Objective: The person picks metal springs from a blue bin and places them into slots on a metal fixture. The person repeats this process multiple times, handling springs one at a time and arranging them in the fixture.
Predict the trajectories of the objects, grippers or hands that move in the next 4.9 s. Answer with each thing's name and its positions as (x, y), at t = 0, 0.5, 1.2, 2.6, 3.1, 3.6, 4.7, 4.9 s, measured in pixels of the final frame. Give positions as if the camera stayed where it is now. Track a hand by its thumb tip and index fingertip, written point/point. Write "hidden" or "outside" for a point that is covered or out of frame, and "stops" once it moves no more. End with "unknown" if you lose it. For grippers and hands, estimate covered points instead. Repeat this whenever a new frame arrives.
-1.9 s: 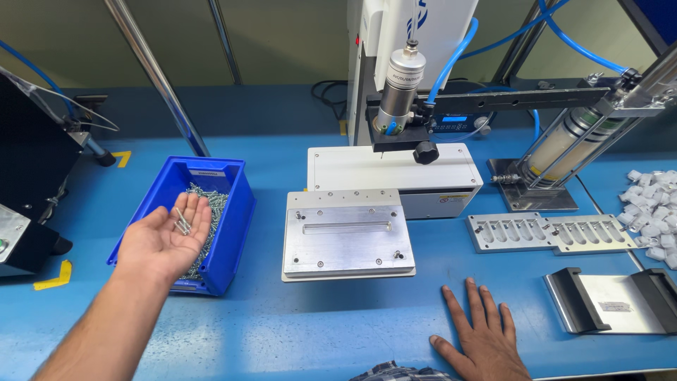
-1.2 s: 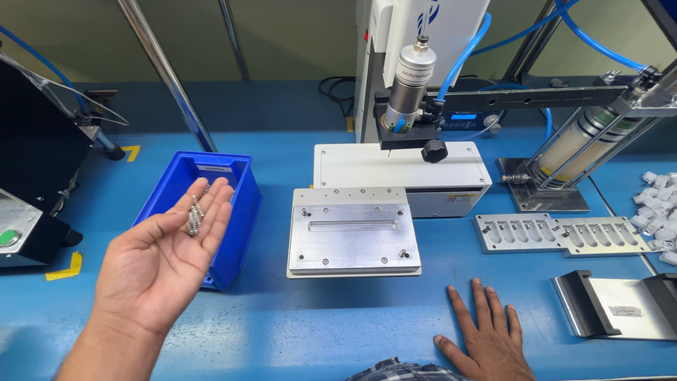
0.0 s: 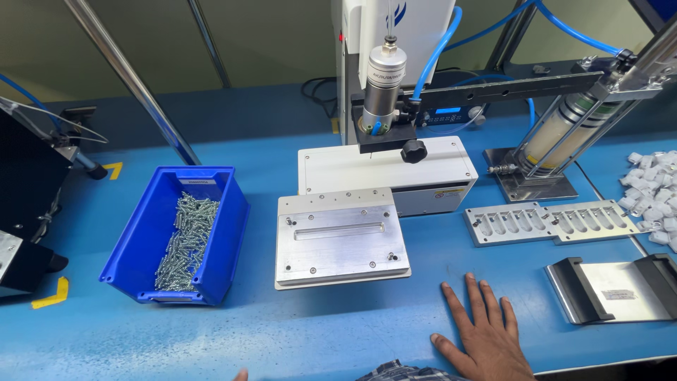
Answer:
metal fixture with white parts: hidden hidden hidden (430, 233) (326, 241) (347, 231) stops
empty slotted metal fixture: (509, 223) (509, 223) (509, 223) (509, 223) (509, 223) (509, 223) (518, 226) (551, 222)
left hand: (231, 328)/(239, 344) (88, 339)/(101, 349) outside outside outside outside outside outside
right hand: (436, 338)/(447, 290) (435, 338)/(445, 289) (444, 339)/(447, 290) (451, 273)/(417, 190) (330, 275)/(317, 202) (481, 191)/(492, 171) (464, 252)/(456, 229) (502, 244)/(497, 229)

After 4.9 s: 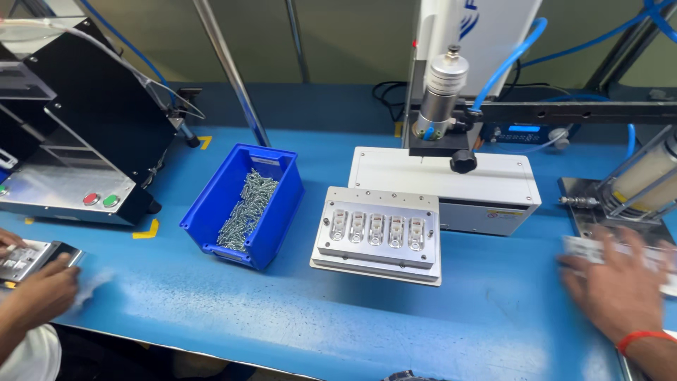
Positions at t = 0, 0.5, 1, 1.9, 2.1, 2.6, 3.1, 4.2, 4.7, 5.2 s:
bunch of metal springs: hidden hidden (337, 298) (380, 268) (376, 251) (371, 237) (372, 233) (359, 239) (354, 244) (395, 246)
empty slotted metal fixture: (622, 262) (624, 246) stops
small metal spring: hidden hidden hidden (394, 269) (397, 254) (400, 245) (458, 216) (499, 214) hidden hidden
left hand: (71, 246)/(88, 264) (192, 286)/(203, 307) (338, 296)/(350, 291) (389, 272)/(399, 265) (389, 255)/(399, 252) (385, 236)/(401, 242) (371, 220)/(395, 227) (367, 230)/(382, 234) (364, 234)/(378, 241) (416, 240)/(429, 253)
right hand: (560, 278)/(558, 261) (505, 337)/(506, 300) (482, 317)/(481, 310) (407, 284)/(401, 266) (410, 269)/(408, 250) (424, 261)/(424, 242) (474, 232)/(482, 217) (516, 218)/(525, 210) (472, 220)/(475, 211) (464, 259)/(456, 232)

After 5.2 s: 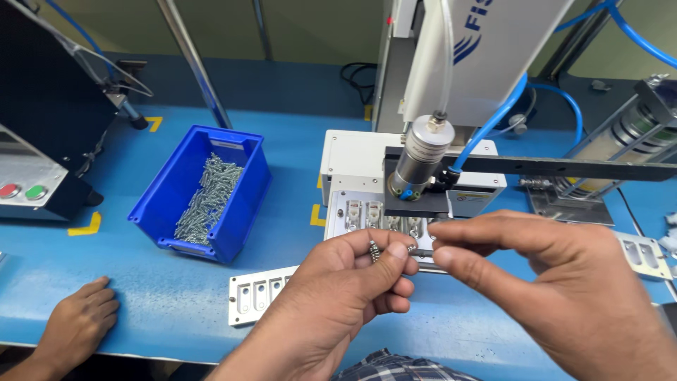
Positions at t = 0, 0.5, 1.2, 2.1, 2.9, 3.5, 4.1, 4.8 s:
bunch of metal springs: (379, 251) (395, 253) (369, 252) (411, 259) (366, 248) (368, 251) (350, 258) (253, 244)
small metal spring: (413, 250) (440, 258) hidden hidden hidden hidden hidden hidden
small metal spring: hidden hidden hidden hidden hidden hidden (360, 257) (330, 217)
left hand: (403, 245)/(414, 256) (433, 253)/(439, 261) (379, 262)/(386, 257) (423, 263)/(437, 267) (369, 258)/(380, 247) (374, 258)/(382, 251) (350, 267)/(347, 247) (246, 245)/(264, 239)
right hand: (451, 263)/(441, 233) (458, 268)/(453, 251) (457, 217)/(455, 204) (442, 271)/(437, 253) (458, 217)/(456, 204) (479, 224)/(482, 205) (377, 267)/(380, 258) (332, 215)/(335, 207)

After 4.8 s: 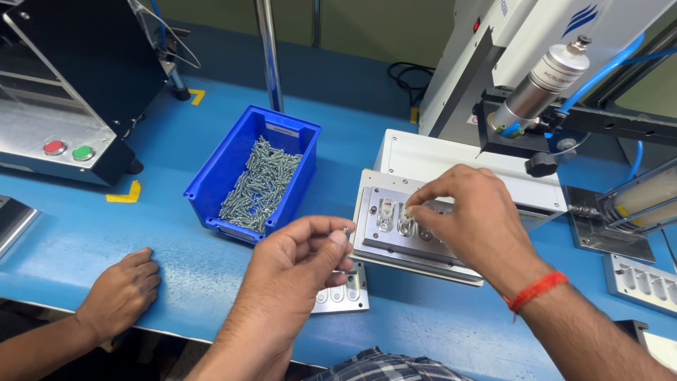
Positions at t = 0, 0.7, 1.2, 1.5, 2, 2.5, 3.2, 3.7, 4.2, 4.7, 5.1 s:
metal fixture with white parts: (425, 228) (425, 228) (425, 228) (425, 228) (429, 219) (335, 173) (246, 170) stops
empty slotted metal fixture: (336, 291) (336, 291) (336, 291) (336, 291) (336, 291) (336, 291) (336, 291) (307, 290) (474, 278) (587, 273) (584, 277)
small metal spring: (346, 232) (391, 231) (388, 206) hidden hidden hidden hidden hidden hidden hidden hidden
left hand: (344, 231)/(353, 228) (386, 223)/(394, 241) (302, 257)/(296, 256) (272, 303)/(244, 274) (285, 354)/(252, 279) (279, 354)/(246, 279) (281, 359)/(251, 279) (285, 361)/(254, 283) (289, 359)/(256, 283) (287, 362)/(258, 285) (295, 355)/(272, 297)
right hand: (412, 213)/(414, 206) (405, 236)/(401, 224) (390, 207)/(393, 200) (386, 221)/(403, 188) (423, 253)/(425, 191) (332, 215)/(347, 154) (222, 217)/(229, 160) (336, 316)/(315, 276) (496, 303)/(478, 272) (535, 311)/(555, 281) (477, 364)/(505, 309)

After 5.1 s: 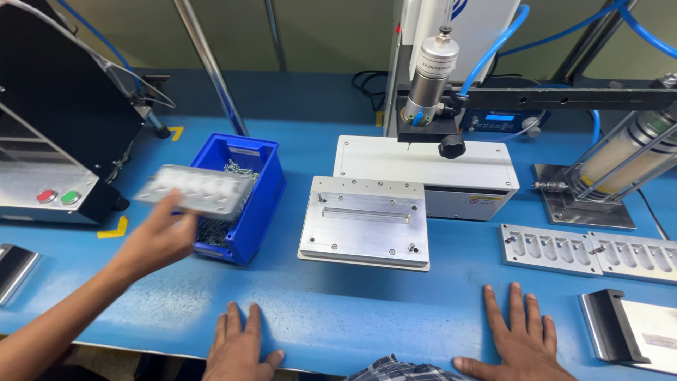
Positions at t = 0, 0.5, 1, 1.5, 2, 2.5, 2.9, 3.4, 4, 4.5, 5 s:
bunch of metal springs: hidden hidden (234, 219) (211, 197) (205, 195) (207, 195) (201, 197) (206, 188) (209, 184) (209, 194) (212, 195)
left hand: (273, 357)/(252, 305) (220, 221)/(221, 213) (238, 223)/(240, 218) (190, 193)/(206, 180) (186, 182)/(207, 171) (206, 180)/(218, 170) (199, 184)/(211, 182) (192, 175)/(217, 156) (203, 164)/(216, 144) (209, 166)/(217, 152) (214, 173)/(222, 170)
right hand: (462, 354)/(491, 297) (460, 376)/(488, 296) (459, 380)/(492, 296) (457, 377)/(490, 294) stops

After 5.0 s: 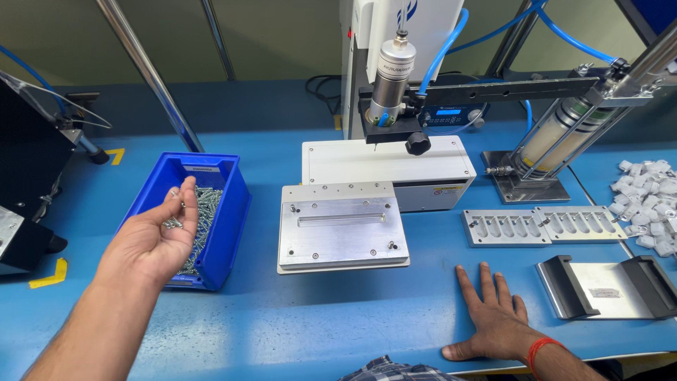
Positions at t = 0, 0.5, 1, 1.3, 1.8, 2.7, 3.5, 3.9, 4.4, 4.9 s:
bunch of metal springs: (175, 217) (172, 227) (175, 229) (177, 234) (176, 237) (170, 239) (189, 235) hidden hidden hidden
metal fixture with white parts: hidden hidden (628, 276) (628, 276) (628, 276) (620, 254) (343, 220) stops
left hand: (174, 193)/(181, 188) (174, 206)/(178, 207) (179, 214)/(182, 213) (179, 217)/(184, 214) (174, 221)/(173, 224) (164, 240)/(164, 227) (186, 232)/(187, 217) (180, 227)/(187, 226) (145, 282)/(139, 271) (235, 368)/(237, 354)
right hand: (442, 353)/(459, 271) (443, 353)/(459, 272) (443, 355)/(459, 272) (444, 352)/(459, 270) (483, 328)/(478, 270) (635, 292)/(592, 226) (344, 257)/(336, 193) (342, 268)/(338, 196) (453, 160)/(451, 151) (428, 87)/(430, 97)

